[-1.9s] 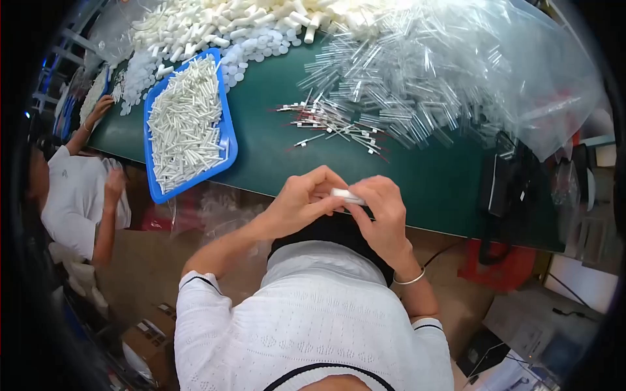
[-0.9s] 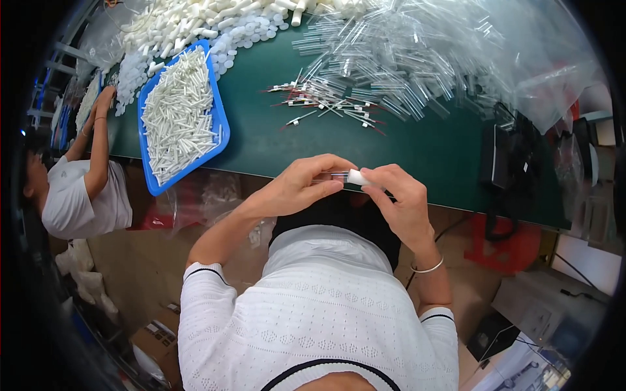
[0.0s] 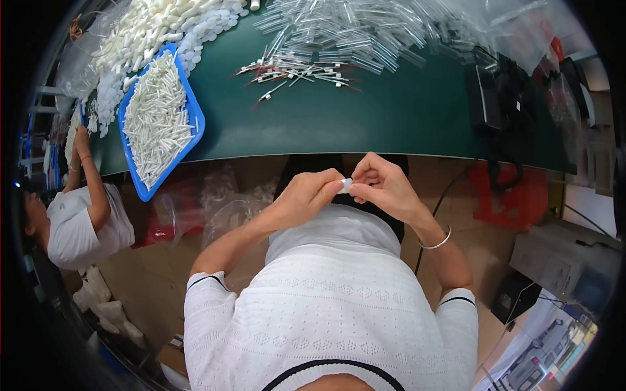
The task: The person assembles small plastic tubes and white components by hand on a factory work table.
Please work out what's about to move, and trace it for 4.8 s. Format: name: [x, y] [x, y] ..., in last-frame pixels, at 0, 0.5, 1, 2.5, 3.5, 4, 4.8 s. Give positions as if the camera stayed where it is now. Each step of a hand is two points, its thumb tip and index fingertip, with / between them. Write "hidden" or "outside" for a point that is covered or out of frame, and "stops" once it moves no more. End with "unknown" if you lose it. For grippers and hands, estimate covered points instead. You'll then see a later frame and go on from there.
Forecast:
white foam cylinder with cap: [343, 186] [374, 175] [373, 175] hidden hidden hidden hidden
clear plastic tube: [340, 187] [373, 178] [373, 178] hidden hidden hidden hidden
thin pin with red wire: [273, 91] [273, 91] [273, 91] [267, 102] [320, 121] [313, 129] [301, 137]
round translucent cap: hidden hidden hidden hidden [247, 73] [287, 124] [296, 138]
left hand: [341, 185]/[339, 192] [372, 166]/[377, 172] [365, 158]/[374, 166] [226, 216]/[225, 215] [239, 74]/[240, 70] [274, 123]/[287, 111] [288, 141]/[295, 125]
right hand: [351, 188]/[357, 181] [385, 172]/[364, 182] [382, 165]/[365, 179] [283, 102]/[274, 96] [323, 128]/[320, 128] [320, 136]/[323, 136] [307, 145]/[309, 142]

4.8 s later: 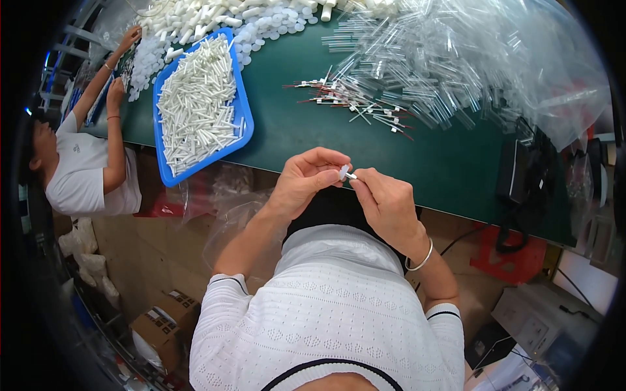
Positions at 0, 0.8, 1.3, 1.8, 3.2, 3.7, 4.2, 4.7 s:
thin pin with red wire: [352, 177] [354, 163] [356, 154] [356, 156] [388, 146] [406, 163] hidden hidden
round translucent cap: [343, 173] [342, 187] [374, 148] [370, 156] [394, 146] [412, 163] [389, 161] [376, 174]
thin white sleeve: hidden hidden [301, 128] [344, 157] [371, 143] [389, 163] [376, 158] hidden
white foam cylinder: [327, 13] [327, 13] [327, 13] [327, 13] [327, 13] [317, 39] [361, 168] [358, 172]
left hand: [336, 174]/[344, 159] [247, 128]/[245, 125] [290, 134]/[289, 126] [339, 162]/[343, 152] [331, 32]/[329, 33] [316, 51]/[306, 50] [347, 172]/[354, 159] [346, 175]/[350, 159]
right hand: [353, 184]/[356, 182] [342, 193]/[331, 184] [379, 153]/[370, 135] [374, 160]/[368, 143] [385, 157]/[387, 138] [408, 164]/[403, 154] [398, 160]/[383, 156] [371, 181]/[374, 168]

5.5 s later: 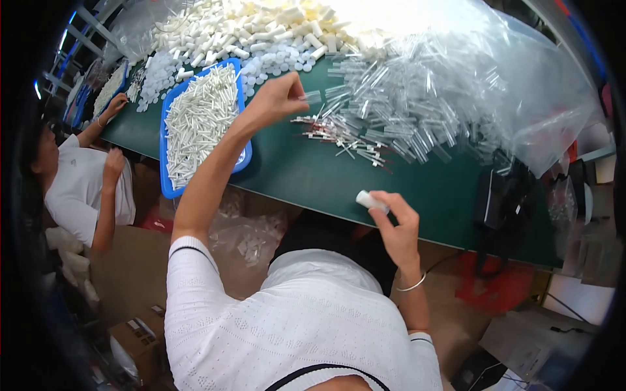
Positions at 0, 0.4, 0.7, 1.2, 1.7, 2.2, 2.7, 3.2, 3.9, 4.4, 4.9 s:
round translucent cap: [385, 209] [379, 215] [369, 224] [353, 239] [372, 238] [381, 232] [377, 232] [369, 236] hidden hidden hidden
white foam cylinder: [371, 201] [364, 208] [349, 218] [347, 239] [366, 246] [378, 242] [375, 245] [365, 251] hidden hidden hidden
clear plastic tube: [309, 98] [341, 201] [339, 216] [342, 237] [363, 246] [376, 243] [373, 246] [364, 251] hidden hidden hidden
thin pin with red wire: hidden hidden [370, 160] [370, 160] [370, 160] [370, 160] [370, 160] [370, 160] [373, 162] [367, 196] [381, 175]
left hand: [308, 110]/[304, 101] [339, 208]/[352, 198] [340, 225]/[348, 210] [344, 234]/[337, 243] [368, 242]/[369, 245] [374, 230]/[383, 236] [372, 229]/[379, 234] [364, 238]/[370, 238] [259, 250]/[253, 247] [355, 194]/[358, 201] [318, 131]/[320, 132]
right hand: [370, 209]/[373, 195] [367, 215]/[366, 198] [357, 226]/[358, 210] [356, 240]/[360, 237] [375, 248]/[367, 245] [387, 236]/[372, 244] [384, 238]/[366, 245] [361, 265]/[379, 233] [376, 183]/[378, 170] [380, 199]/[378, 191] [376, 179]/[366, 176]

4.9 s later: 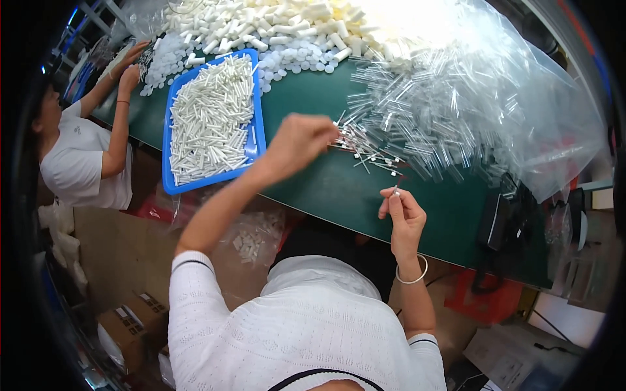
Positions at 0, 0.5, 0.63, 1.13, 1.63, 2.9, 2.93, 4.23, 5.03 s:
thin pin with red wire: [396, 191] [391, 208] [381, 206] [372, 224] [362, 224] [354, 219] [354, 220] [362, 203] [396, 201]
round translucent cap: hidden [346, 88] [354, 161] [354, 205] [356, 220] [366, 214] [365, 214] [367, 203] [401, 202]
thin white sleeve: hidden hidden hidden hidden hidden [247, 135] [247, 136] [356, 205] [384, 200]
left hand: [336, 139]/[337, 140] [338, 94]/[336, 87] [347, 159]/[354, 145] [344, 205]/[355, 193] [349, 226]/[354, 214] [243, 136]/[236, 136] [244, 137]/[237, 138] [349, 210]/[358, 202] [349, 161]/[352, 165]
right hand: [391, 195]/[381, 190] [389, 213]/[382, 214] [382, 210]/[379, 212] [373, 227]/[376, 231] [360, 225]/[362, 223] [369, 215]/[363, 202] [368, 215]/[361, 203] [364, 204]/[362, 203] [403, 204]/[395, 192]

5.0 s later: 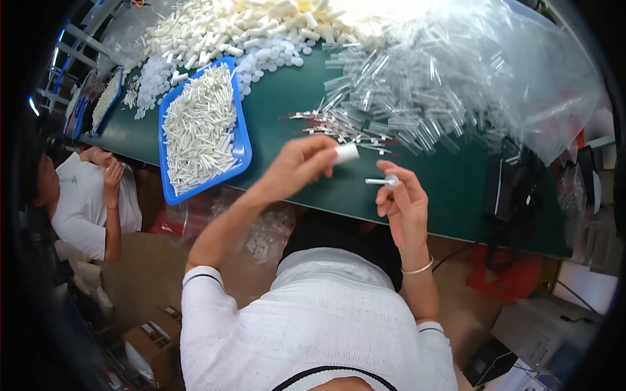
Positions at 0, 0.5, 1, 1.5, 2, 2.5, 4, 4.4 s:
thin pin with red wire: [386, 182] [382, 201] hidden hidden hidden hidden hidden hidden
round translucent cap: [392, 182] [388, 201] [380, 208] [395, 215] [409, 221] hidden [391, 226] [387, 229]
thin white sleeve: [375, 182] [374, 202] [363, 211] hidden hidden hidden hidden hidden
white foam cylinder: [345, 153] [359, 201] [360, 205] [367, 213] [395, 211] [364, 223] [387, 239] [382, 243]
clear plastic tube: hidden hidden hidden hidden hidden [348, 220] [387, 239] [382, 243]
left hand: [333, 147]/[338, 151] [346, 205]/[351, 198] [347, 213]/[351, 202] [352, 202]/[357, 199] [348, 146]/[351, 133] [353, 231]/[364, 216] [386, 225]/[395, 230] [382, 225]/[390, 231]
right hand: [395, 184]/[386, 172] [399, 198]/[382, 193] [387, 206]/[375, 198] [366, 221]/[371, 210] [390, 215]/[398, 204] [372, 229]/[374, 218] [396, 232]/[381, 242] [394, 236]/[374, 247]

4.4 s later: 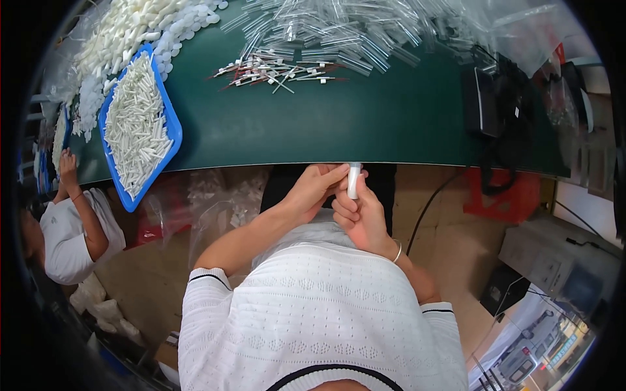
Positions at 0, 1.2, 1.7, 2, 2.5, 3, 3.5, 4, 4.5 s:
round translucent cap: [355, 165] [300, 172] hidden hidden hidden hidden hidden hidden hidden
white foam cylinder: [353, 182] [299, 191] hidden hidden hidden hidden hidden hidden hidden
clear plastic tube: [353, 183] [299, 193] hidden hidden hidden hidden hidden hidden hidden
thin pin with red wire: [319, 79] [319, 79] [324, 113] [330, 114] [339, 100] [323, 112] [302, 150] [307, 158] [298, 158]
round translucent cap: hidden hidden hidden hidden hidden [258, 86] [280, 134] [278, 144] [291, 156]
left hand: [347, 161]/[360, 166] [296, 187]/[306, 178] [275, 172]/[273, 162] [317, 124]/[310, 119] [217, 41]/[218, 33] [253, 92]/[257, 75] [271, 137]/[288, 123] [266, 146]/[282, 129] [281, 160]/[290, 142]
right hand: [365, 171]/[345, 188] [310, 207]/[305, 160] [342, 111]/[336, 106] [357, 128]/[355, 117] [339, 103]/[331, 108] [324, 117]/[314, 122] [306, 153]/[308, 157] [312, 162]/[318, 166] [302, 164]/[305, 164]

